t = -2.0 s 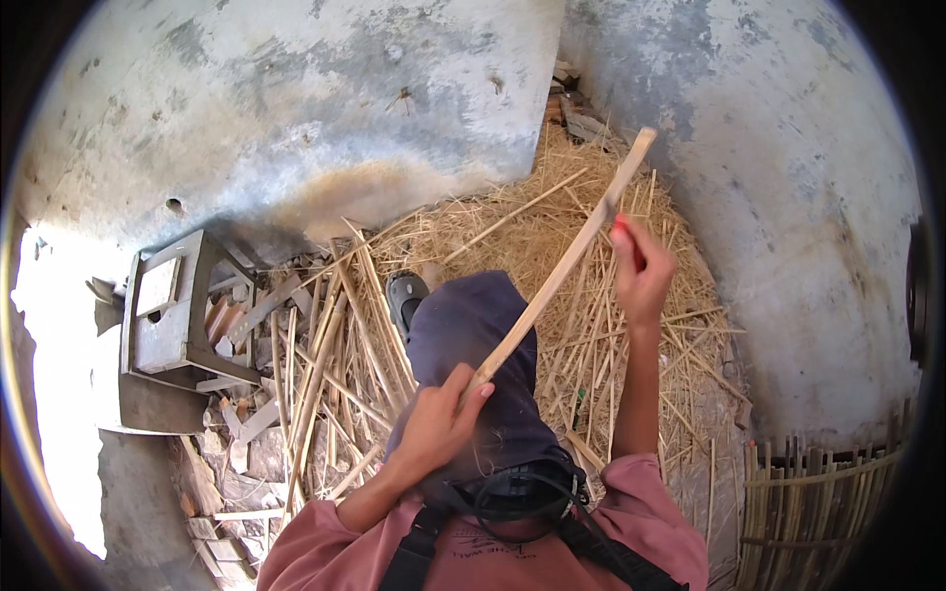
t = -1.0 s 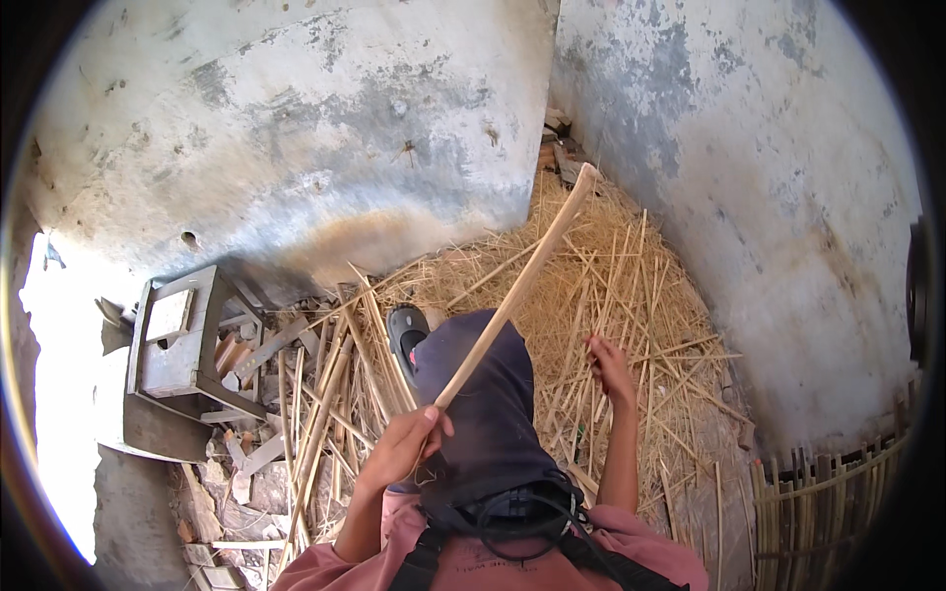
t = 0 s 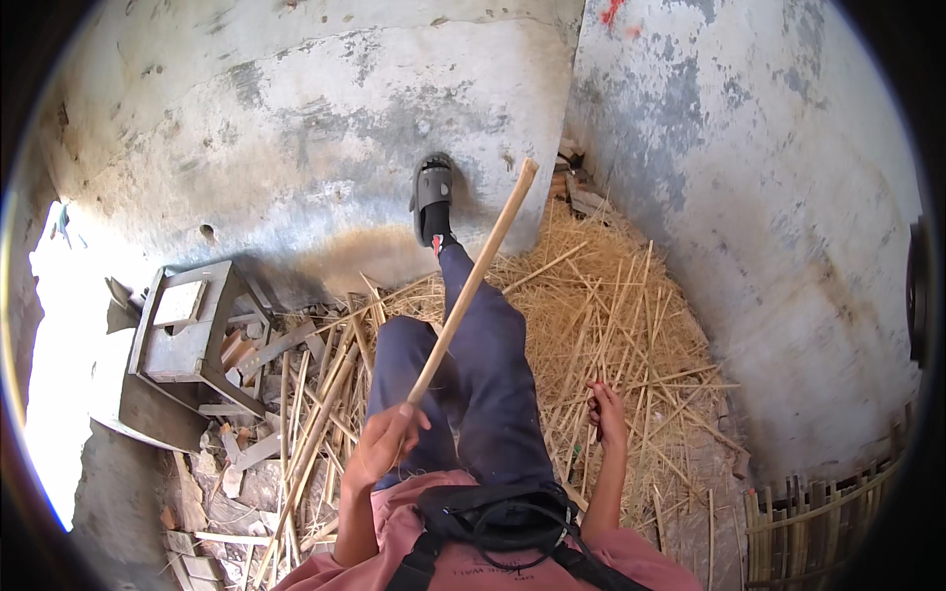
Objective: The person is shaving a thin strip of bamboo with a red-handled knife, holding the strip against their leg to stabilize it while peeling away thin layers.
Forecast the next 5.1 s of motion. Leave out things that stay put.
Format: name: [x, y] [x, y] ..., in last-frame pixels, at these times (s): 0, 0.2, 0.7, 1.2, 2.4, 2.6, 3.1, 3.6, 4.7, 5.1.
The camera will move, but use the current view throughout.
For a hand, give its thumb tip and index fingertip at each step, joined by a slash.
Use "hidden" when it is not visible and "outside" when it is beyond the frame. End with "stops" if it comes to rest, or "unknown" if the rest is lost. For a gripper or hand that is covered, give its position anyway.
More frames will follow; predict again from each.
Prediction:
long flat bamboo strip: [420, 389] [438, 391] [450, 390] [482, 387] [524, 395] [527, 391] [508, 380] [512, 376] [497, 378] [475, 375]
red-handled utility knife: [596, 402] [594, 413] [588, 404] [590, 389] [542, 409] [548, 408] [536, 390] [526, 397] [569, 347] [589, 341]
left hand: [404, 404]/[425, 429] [420, 407]/[437, 431] [435, 398]/[453, 428] [463, 398]/[478, 428] [494, 416]/[505, 435] [495, 411]/[505, 427] [494, 416]/[497, 414] [509, 405]/[499, 388] [495, 398]/[486, 389] [475, 387]/[466, 385]
right hand: [596, 384]/[586, 385] [594, 393]/[585, 394] [593, 383]/[583, 383] [588, 389]/[577, 378] [532, 417]/[537, 401] [536, 416]/[541, 399] [527, 398]/[533, 382] [520, 404]/[526, 380] [573, 350]/[580, 332] [585, 344]/[579, 341]

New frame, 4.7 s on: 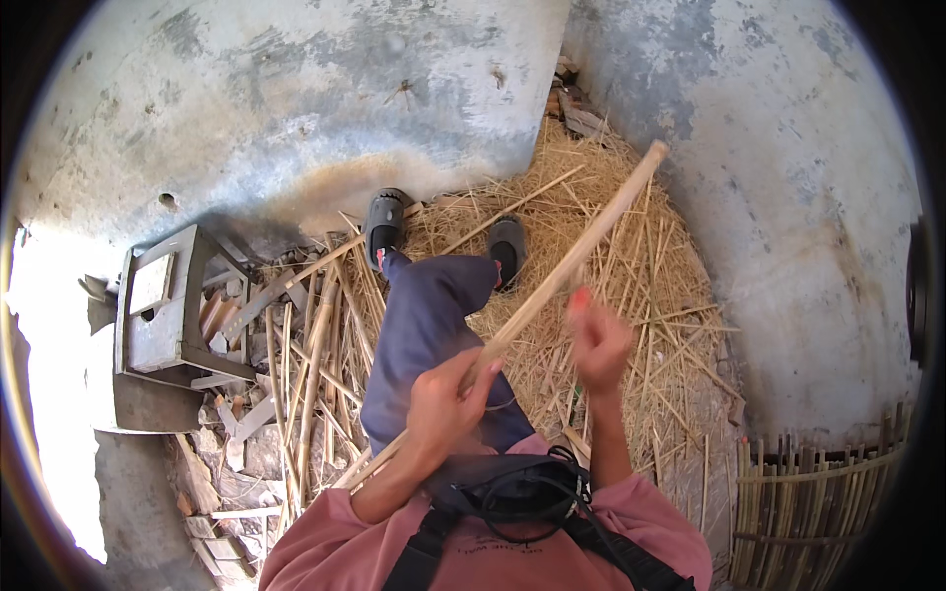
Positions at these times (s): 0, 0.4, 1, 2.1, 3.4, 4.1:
long flat bamboo strip: [498, 343] [472, 339] [510, 319] [478, 360] [451, 371] [441, 356]
red-handled utility knife: [579, 301] [602, 294] [530, 341] [607, 253] [637, 240] [643, 221]
left hand: [497, 368]/[486, 355] [474, 355]/[463, 350] [505, 353]/[493, 339] [478, 377]/[472, 367] [453, 382]/[445, 375] [435, 375]/[426, 367]
right hand: [585, 305]/[593, 283] [598, 297]/[590, 292] [516, 350]/[525, 326] [601, 255]/[606, 246] [630, 234]/[618, 227] [616, 214]/[616, 204]

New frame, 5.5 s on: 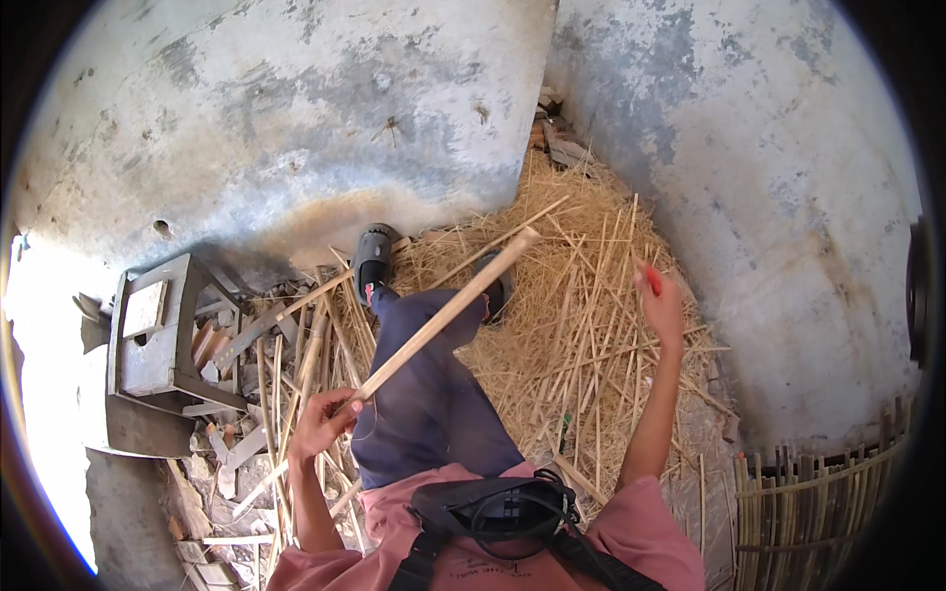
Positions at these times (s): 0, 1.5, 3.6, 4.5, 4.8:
long flat bamboo strip: [384, 372] [483, 337] [500, 331] [493, 328] [495, 345]
red-handled utility knife: [652, 279] [600, 302] [573, 311] [563, 313] [601, 323]
left hand: [362, 403]/[369, 404] [416, 370]/[414, 377] [445, 379]/[434, 368] [427, 386]/[426, 382] [419, 388]/[428, 391]
right hand: [645, 278]/[650, 269] [580, 283]/[565, 280] [544, 311]/[542, 306] [543, 313]/[535, 312] [560, 338]/[552, 340]

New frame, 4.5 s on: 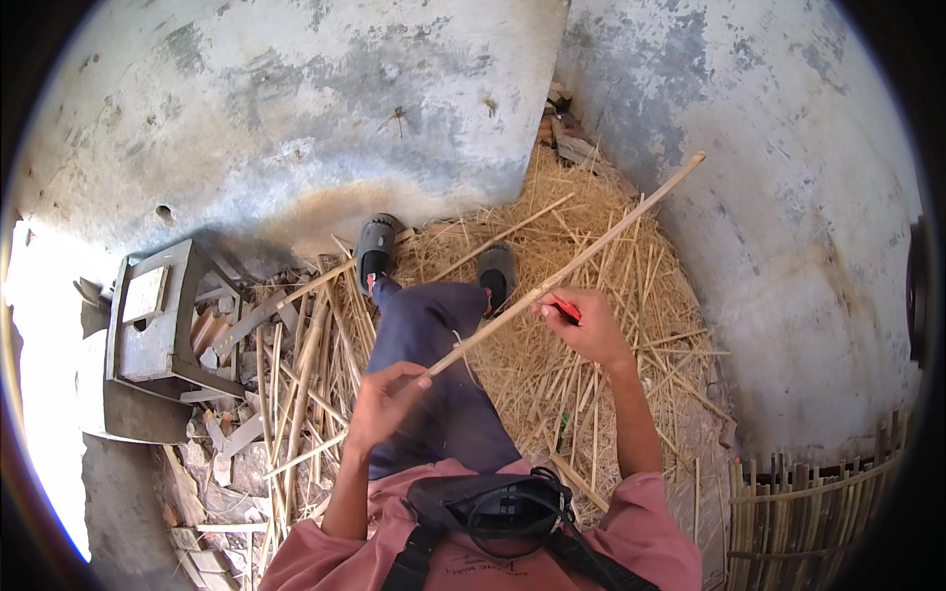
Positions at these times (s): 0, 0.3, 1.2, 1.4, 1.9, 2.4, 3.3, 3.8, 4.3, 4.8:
long flat bamboo strip: [495, 324] [497, 340] [489, 337] [502, 336] [518, 307] [514, 311] [499, 322] [507, 316] [501, 320] [515, 311]
red-handled utility knife: [566, 310] [604, 323] [632, 300] [615, 285] [599, 274] [566, 314] [515, 345] [525, 340] [528, 348] [535, 328]
left hand: [427, 379]/[425, 375] [418, 381]/[427, 384] [411, 385]/[421, 390] [419, 386]/[425, 387] [500, 334]/[506, 322] [504, 336]/[501, 310] [503, 352]/[500, 325] [501, 347]/[499, 307] [491, 351]/[492, 316] [500, 350]/[497, 319]
right hand: [546, 310]/[539, 309] [562, 336]/[555, 337] [624, 281]/[614, 263] [595, 265]/[586, 252] [569, 259]/[561, 245] [563, 323]/[557, 306] [510, 358]/[510, 324] [519, 349]/[526, 316] [537, 356]/[517, 343] [521, 341]/[529, 318]

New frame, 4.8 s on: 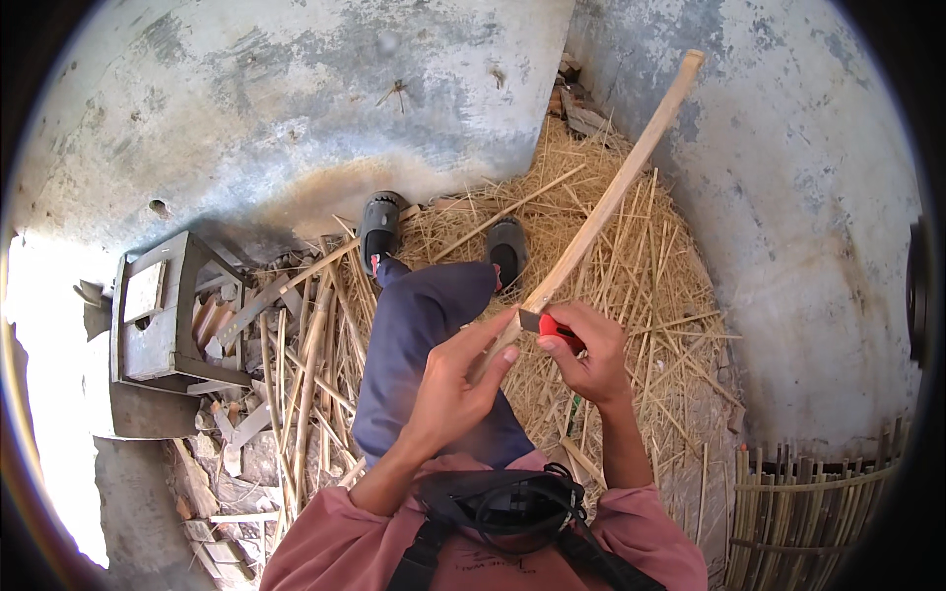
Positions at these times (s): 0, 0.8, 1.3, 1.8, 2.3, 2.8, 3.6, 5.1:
long flat bamboo strip: [531, 307] [520, 314] [516, 299] [518, 305] [511, 299] [509, 299] [513, 296] [509, 289]
red-handled utility knife: [551, 327] [533, 333] [540, 320] [535, 323] [535, 323] [526, 323] [533, 322] [533, 302]
left hand: [514, 351]/[510, 316] [525, 347]/[507, 336] [516, 337]/[494, 336] [528, 341]/[512, 329] [522, 336]/[509, 327] [511, 326]/[503, 321] [515, 325]/[493, 325] [516, 308]/[478, 336]
right hand: [537, 341]/[545, 314] [527, 341]/[531, 315] [528, 328]/[537, 303] [534, 333]/[531, 303] [538, 338]/[533, 308] [526, 341]/[523, 310] [528, 334]/[530, 306] [533, 310]/[538, 283]

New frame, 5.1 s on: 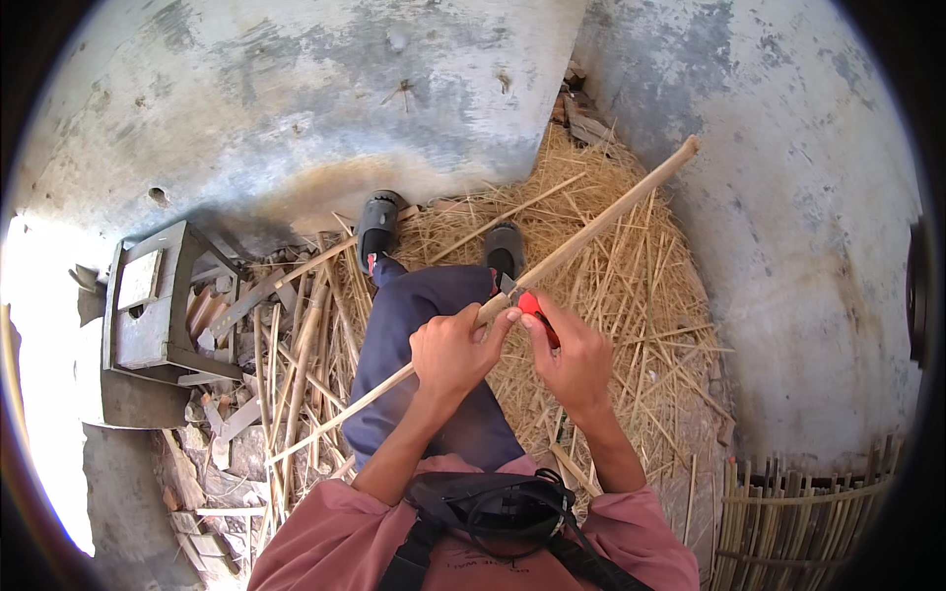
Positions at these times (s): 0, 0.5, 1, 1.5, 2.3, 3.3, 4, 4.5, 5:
long flat bamboo strip: [508, 294] [472, 321] [507, 316] [505, 321] [505, 324] [510, 310] [491, 322] [492, 321] [496, 304]
red-handled utility knife: [532, 307] [650, 252] [526, 341] [526, 344] [528, 345] [541, 320] [522, 339] [512, 340] [517, 325]
left hand: [515, 313]/[476, 339] [460, 336]/[449, 355] [493, 341]/[491, 327] [509, 355]/[497, 334] [512, 352]/[504, 334] [508, 349]/[497, 332] [501, 355]/[494, 341] [501, 347]/[486, 347] [498, 338]/[480, 344]
right hand: [532, 316]/[538, 289] [645, 262]/[636, 255] [517, 349]/[522, 330] [516, 354]/[521, 327] [519, 353]/[521, 325] [546, 314]/[551, 289] [515, 347]/[519, 328] [506, 349]/[509, 326] [511, 333]/[514, 312]

